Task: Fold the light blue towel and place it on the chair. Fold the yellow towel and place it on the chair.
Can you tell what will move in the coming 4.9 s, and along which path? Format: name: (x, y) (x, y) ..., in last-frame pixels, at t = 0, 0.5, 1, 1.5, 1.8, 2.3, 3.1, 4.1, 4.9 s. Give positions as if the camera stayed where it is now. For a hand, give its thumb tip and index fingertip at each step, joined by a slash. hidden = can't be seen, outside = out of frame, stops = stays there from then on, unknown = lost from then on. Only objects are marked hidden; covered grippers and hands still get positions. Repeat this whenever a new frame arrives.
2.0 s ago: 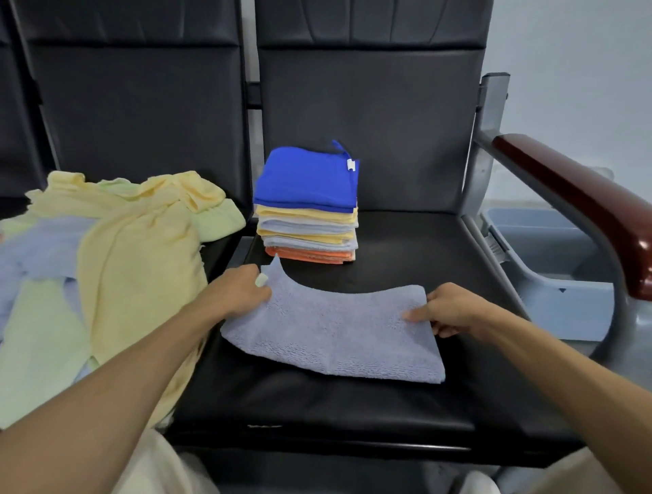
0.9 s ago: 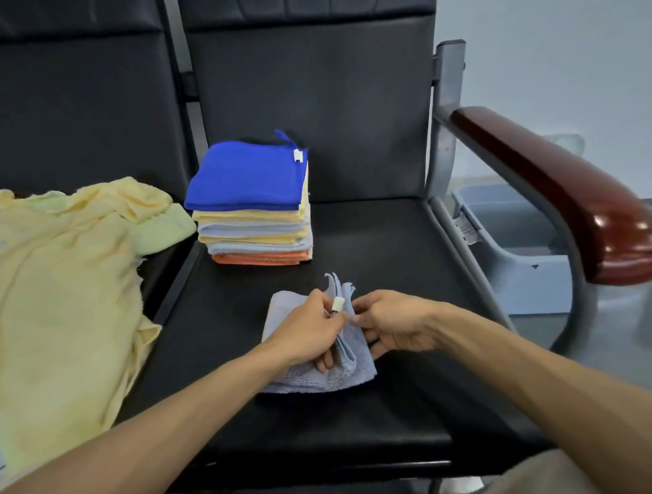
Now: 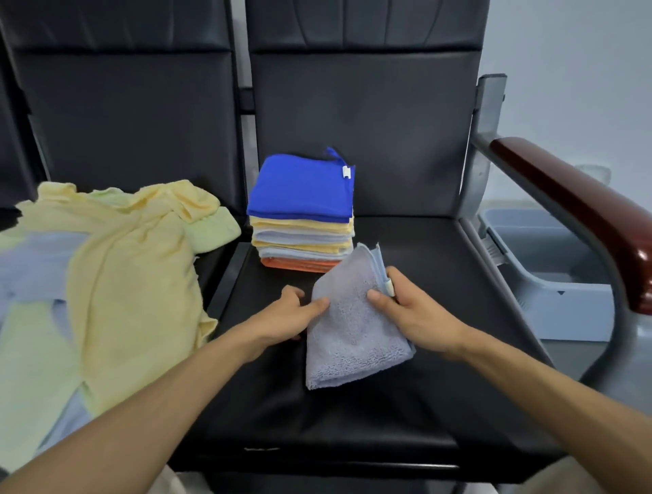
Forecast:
light blue towel: (351, 324) (338, 256) (307, 153) (305, 179) stops
yellow towel: (138, 290) (138, 290) (138, 290) (138, 290) (138, 290) (138, 290) (144, 322) (153, 332) (319, 361)
left hand: (330, 295)/(310, 297) (309, 249)/(312, 241) (284, 159)/(287, 142) (277, 182)/(270, 161) (170, 200)/(181, 185) (96, 282)/(80, 274) (59, 264)/(81, 267) (143, 260)/(152, 248) (315, 322)/(318, 313)
right hand: (367, 288)/(368, 289) (367, 259)/(367, 243) (330, 153)/(339, 144) (336, 190)/(349, 171) (279, 208)/(279, 189) (138, 277)/(143, 278) (144, 248)/(168, 259) (197, 236)/(193, 235) (390, 321)/(403, 286)

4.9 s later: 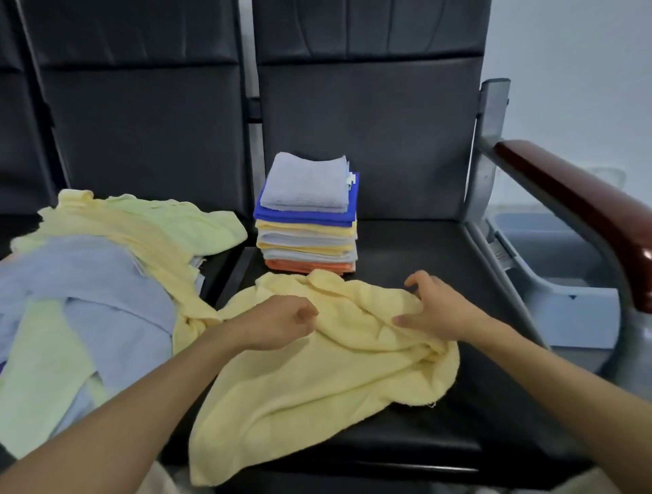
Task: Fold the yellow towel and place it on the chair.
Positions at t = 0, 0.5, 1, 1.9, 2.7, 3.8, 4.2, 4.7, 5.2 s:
yellow towel: (321, 362) (336, 360) (334, 356) (349, 359) (352, 364) (342, 378) (324, 371) (304, 236) (326, 120)
left hand: (316, 322)/(319, 313) (325, 335)/(315, 312) (334, 322)/(332, 314) (344, 248)/(352, 245) (310, 310)/(334, 299) (350, 317)/(315, 323) (300, 240)/(314, 270) (243, 87)/(254, 98) (199, 28)/outside
right hand: (391, 321)/(405, 287) (436, 275)/(429, 284) (450, 317)/(455, 322) (467, 280)/(461, 294) (438, 301)/(446, 303) (445, 294)/(452, 312) (442, 260)/(424, 273) (401, 123)/(412, 85) outside/(464, 3)

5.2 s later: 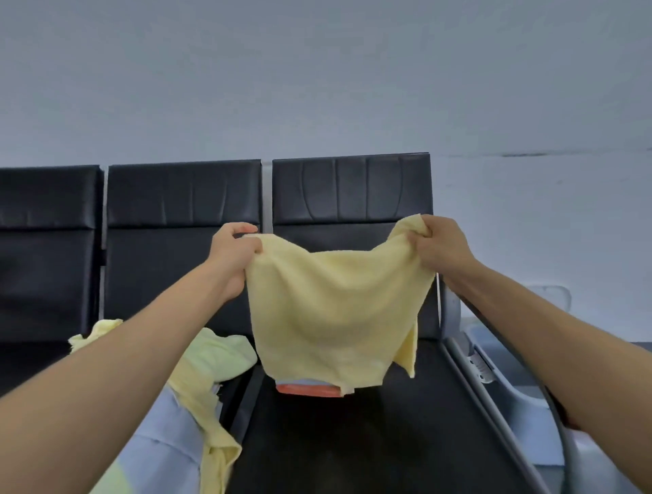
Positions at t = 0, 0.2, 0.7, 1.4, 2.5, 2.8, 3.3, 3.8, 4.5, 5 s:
yellow towel: (336, 311) (331, 336) (353, 370) (336, 352) (338, 336) (341, 348) (344, 359) (370, 389) (353, 417) (358, 435)
left hand: (259, 249)/(260, 229) (257, 233)/(254, 228) (239, 265)/(245, 242) (234, 260)/(241, 245) (235, 240)/(240, 240) (231, 247)/(244, 246) (225, 247)/(235, 248) (225, 251)/(236, 250) (270, 359)/(271, 361) (276, 431)/(279, 433)
right hand: (415, 234)/(406, 235) (437, 231)/(430, 235) (420, 230)/(447, 241) (425, 248)/(436, 267) (436, 249)/(420, 248) (442, 257)/(431, 261) (439, 276)/(445, 268) (478, 244)/(465, 246) (432, 348)/(430, 348) (450, 427)/(450, 425)

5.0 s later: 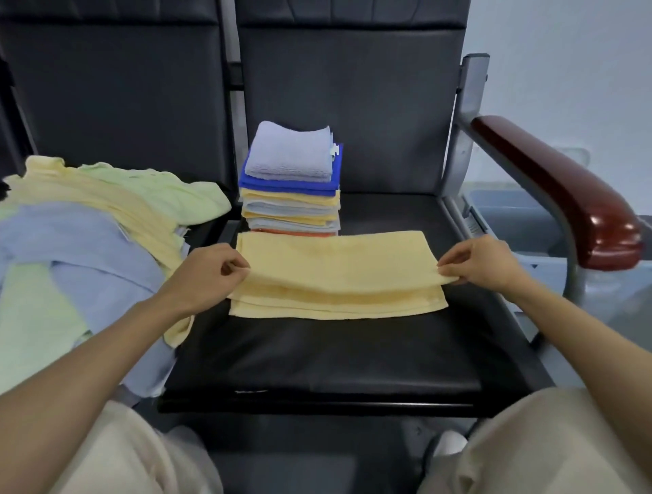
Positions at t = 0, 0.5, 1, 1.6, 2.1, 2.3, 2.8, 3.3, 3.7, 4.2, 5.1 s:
yellow towel: (338, 275) (337, 275) (336, 289) (348, 301) (358, 302) (363, 305) (372, 298) (369, 271) (392, 259) (393, 228) (407, 216)
left hand: (246, 268)/(250, 270) (247, 274)/(236, 284) (242, 276)/(231, 266) (291, 243)/(293, 248) (402, 279)/(395, 272) (406, 276)/(402, 269) (341, 292)/(350, 294) (353, 258)/(336, 264) (369, 256)/(373, 249) (387, 222)/(372, 199) (244, 230)/(260, 220)
right hand: (440, 271)/(441, 269) (426, 280)/(439, 270) (413, 301)/(418, 293) (417, 284)/(405, 296) (410, 285)/(398, 291) (411, 289)/(397, 294) (390, 263)/(409, 273) (388, 221)/(374, 222) (435, 220)/(427, 210) (439, 214)/(426, 204) (332, 204)/(317, 198)

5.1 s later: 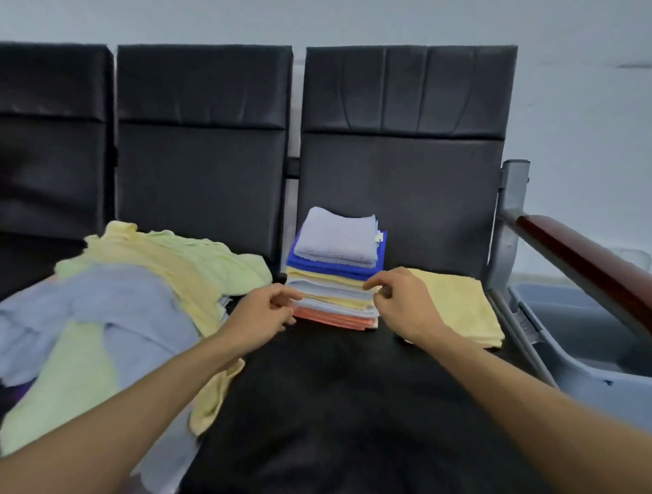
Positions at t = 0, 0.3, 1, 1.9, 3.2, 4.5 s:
yellow towel: (173, 275) (173, 275) (173, 275) (221, 329) (282, 334) (358, 357)
left hand: (287, 311)/(304, 302) (174, 315)/(193, 306) (111, 310)/(129, 293) (204, 295)/(208, 290) (249, 281)/(277, 288) (269, 303)/(269, 287)
right hand: (376, 293)/(361, 285) (243, 296)/(240, 291) (185, 289)/(186, 299) (245, 294)/(244, 312) (346, 238)/(331, 251) (441, 345)/(431, 316)

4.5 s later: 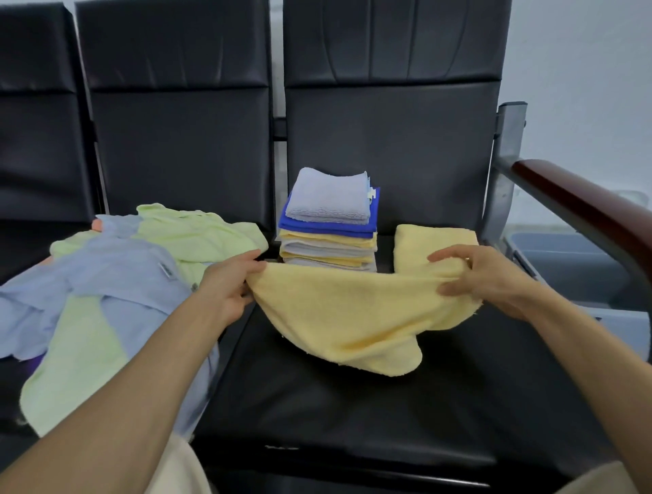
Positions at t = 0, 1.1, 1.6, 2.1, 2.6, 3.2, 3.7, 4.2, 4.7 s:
yellow towel: (357, 311) (335, 187) (347, 231) (342, 208) (362, 218) (377, 241) (368, 235) (372, 238) (369, 281)
left hand: (266, 265)/(264, 251) outside outside outside outside (179, 64)/(184, 64) (173, 72)/(151, 78) (152, 42)/(155, 40) (245, 163)/(243, 164)
right hand: (436, 292)/(426, 266) (542, 7)/(518, 20) outside (535, 7)/(544, 24) outside (647, 28)/(618, 46) (589, 58)/(581, 67) outside/(604, 34) (493, 141)/(501, 154)

